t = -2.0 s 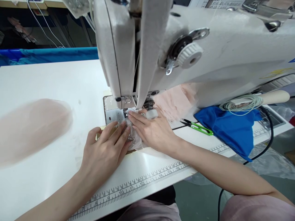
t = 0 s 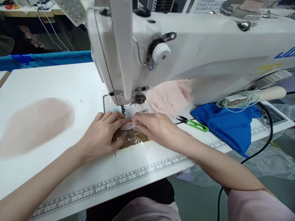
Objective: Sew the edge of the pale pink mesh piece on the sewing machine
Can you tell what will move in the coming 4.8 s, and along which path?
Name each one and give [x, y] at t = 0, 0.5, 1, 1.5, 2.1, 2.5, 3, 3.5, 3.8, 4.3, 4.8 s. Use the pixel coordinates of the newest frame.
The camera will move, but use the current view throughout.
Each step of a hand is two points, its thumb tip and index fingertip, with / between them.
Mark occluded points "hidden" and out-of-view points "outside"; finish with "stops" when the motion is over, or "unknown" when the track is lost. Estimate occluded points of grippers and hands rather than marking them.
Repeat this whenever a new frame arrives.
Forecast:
pale pink mesh piece: [130, 122] [129, 120] [129, 124] [128, 122] [127, 121] [127, 120] [126, 119] [126, 117] [126, 117] [130, 119] [126, 125]
left hand: [123, 131]/[129, 123] [124, 118]/[125, 127] [121, 132]/[128, 126] [119, 129]/[128, 123] [119, 127]/[128, 119] [121, 130]/[127, 121] [120, 128]/[127, 120] [120, 126]/[127, 117] [120, 125]/[125, 117] [127, 136]/[130, 123] [115, 125]/[115, 111]
right hand: [136, 123]/[135, 126] [137, 118]/[131, 120] [135, 124]/[133, 128] [135, 122]/[131, 125] [133, 119]/[130, 121] [134, 120]/[132, 124] [135, 118]/[130, 122] [134, 116]/[130, 119] [135, 116]/[131, 118] [127, 118]/[133, 111] [143, 117]/[132, 116]

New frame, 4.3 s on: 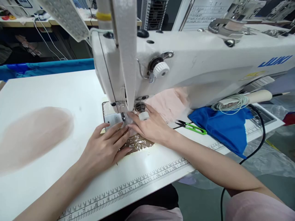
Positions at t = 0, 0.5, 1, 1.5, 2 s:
pale pink mesh piece: [130, 126] [127, 132] [124, 125] [125, 126] [126, 128]
left hand: [128, 144]/[131, 130] [116, 134]/[115, 119] [118, 130]/[122, 120] [129, 141]/[127, 124] [130, 141]/[129, 124]
right hand: [128, 125]/[133, 118] [144, 124]/[132, 123] [135, 134]/[130, 134] [135, 124]/[128, 120] [136, 124]/[127, 116]

